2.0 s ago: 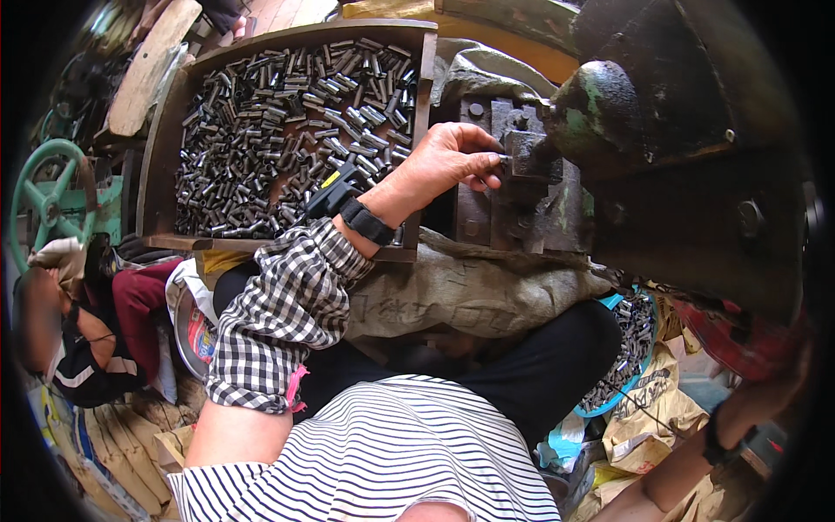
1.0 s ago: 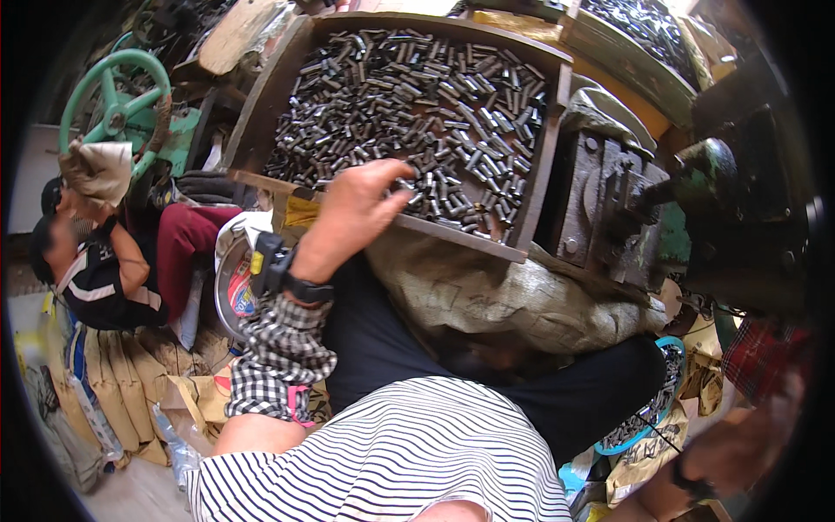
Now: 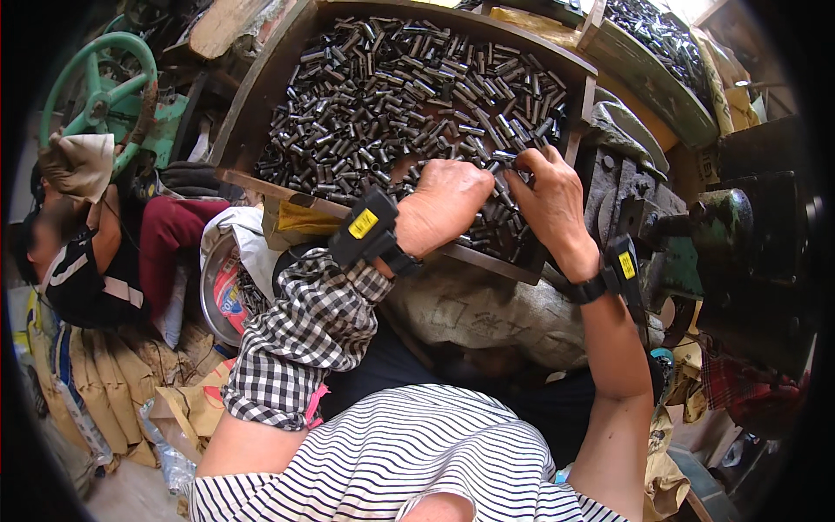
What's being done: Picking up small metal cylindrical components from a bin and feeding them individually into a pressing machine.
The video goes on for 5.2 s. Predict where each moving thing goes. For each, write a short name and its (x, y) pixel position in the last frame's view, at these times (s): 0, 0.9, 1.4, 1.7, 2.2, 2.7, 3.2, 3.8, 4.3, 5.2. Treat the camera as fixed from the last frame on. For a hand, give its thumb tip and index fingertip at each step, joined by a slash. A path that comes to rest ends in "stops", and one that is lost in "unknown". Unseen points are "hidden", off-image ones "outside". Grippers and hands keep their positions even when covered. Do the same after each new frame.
small metal cylinder: hidden (530, 212) (534, 218) (536, 221) (539, 238) (504, 195) hidden hidden hidden hidden
left hand: (470, 197)/(471, 189) (518, 207)/(520, 201) (523, 205)/(529, 204) (526, 208)/(529, 208) (532, 234)/(533, 236) (494, 213)/(508, 200) (482, 201)/(479, 185) (497, 196)/(490, 183) (516, 187)/(522, 191) (521, 189)/(528, 193)
right hand: (516, 174)/(527, 167) (543, 219)/(539, 214) (552, 221)/(546, 221) (554, 222)/(550, 222) (552, 240)/(546, 225) (519, 199)/(516, 187) (522, 164)/(525, 158) (543, 217)/(539, 211) (555, 212)/(543, 213) (563, 204)/(550, 211)

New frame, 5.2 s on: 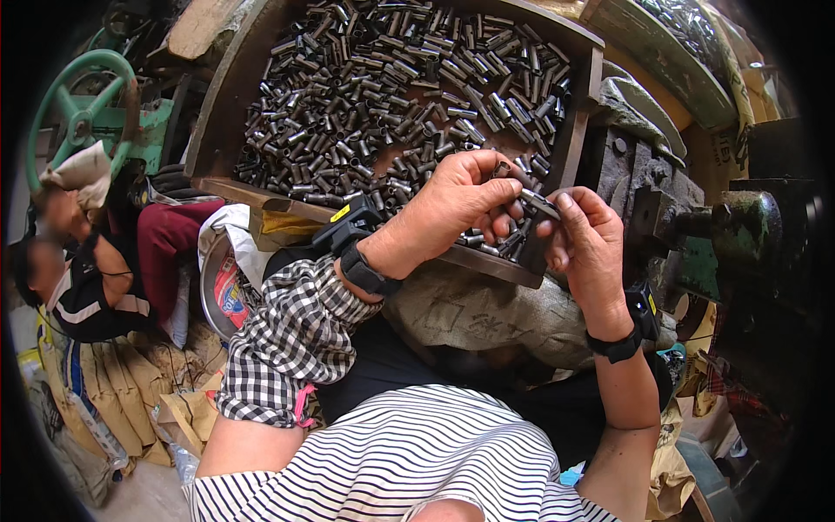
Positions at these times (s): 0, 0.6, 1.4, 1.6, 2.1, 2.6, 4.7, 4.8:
small metal cylinder: hidden hidden hidden (524, 234) (536, 213) (538, 203) (593, 211) (602, 208)
left hand: (516, 180)/(525, 183) (521, 220)/(543, 179) (472, 195)/(467, 179) (467, 196)/(466, 186) (504, 193)/(503, 180) (517, 179)/(527, 181) (581, 206)/(575, 199) (588, 204)/(581, 196)
right hand: (566, 195)/(551, 203) (555, 201)/(551, 208) (520, 242)/(519, 233) (526, 247)/(537, 234) (548, 221)/(547, 211) (565, 209)/(558, 208) (760, 425)/(770, 415) (759, 416)/(770, 406)

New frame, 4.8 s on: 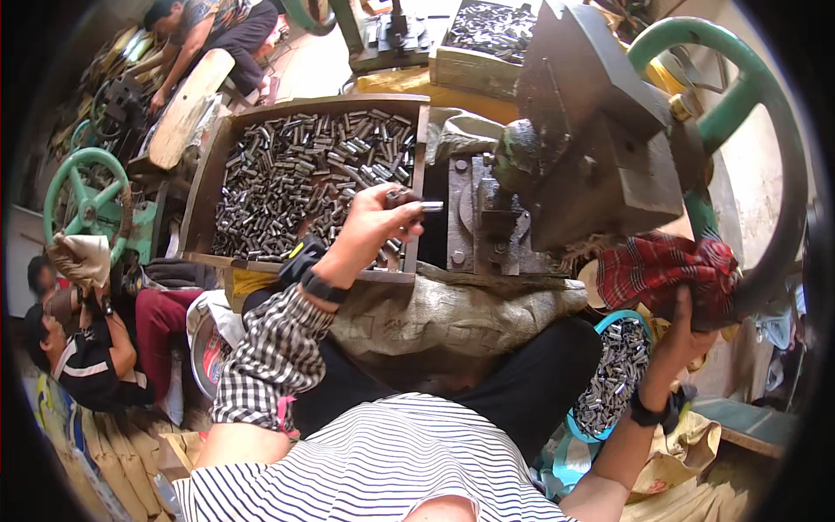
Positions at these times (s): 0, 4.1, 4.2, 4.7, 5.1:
green press handwheel wrapped with red plaid cloth: (691, 271) (709, 318) (711, 319) (656, 273) (656, 273)
left hand: (415, 206)/(415, 204) (467, 204)/(465, 196) (451, 205)/(450, 197) (304, 233)/(303, 220) (371, 251)/(363, 240)
right hand: (705, 301)/(717, 287) (711, 306)/(729, 287) (735, 301)/(752, 279) (538, 316)/(552, 305) (386, 208)/(375, 200)

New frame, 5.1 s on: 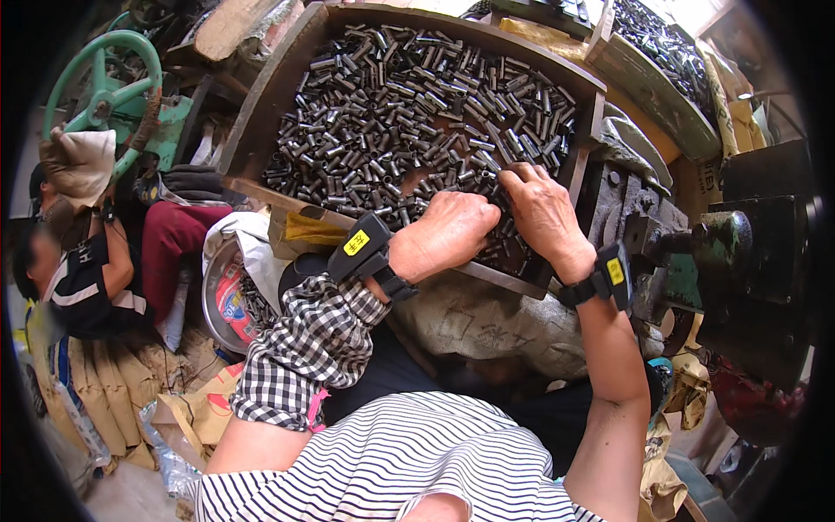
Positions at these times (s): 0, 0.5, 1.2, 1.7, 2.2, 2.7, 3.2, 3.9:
small metal cylinder: hidden (497, 194) (540, 234) (544, 233) (545, 233) (550, 235) (551, 239) (549, 263)
left hand: (485, 238)/(479, 223) (487, 231)/(479, 221) (524, 217)/(533, 218) (530, 216)/(536, 217) (535, 218)/(535, 224) (538, 221)/(540, 224) (537, 224)/(540, 229) (549, 274)/(551, 264)
right hand: (519, 194)/(510, 180) (506, 201)/(511, 189) (558, 237)/(557, 230) (564, 240)/(567, 232) (565, 239)/(569, 230) (568, 241)/(574, 230) (570, 242)/(572, 231) (562, 267)/(561, 248)

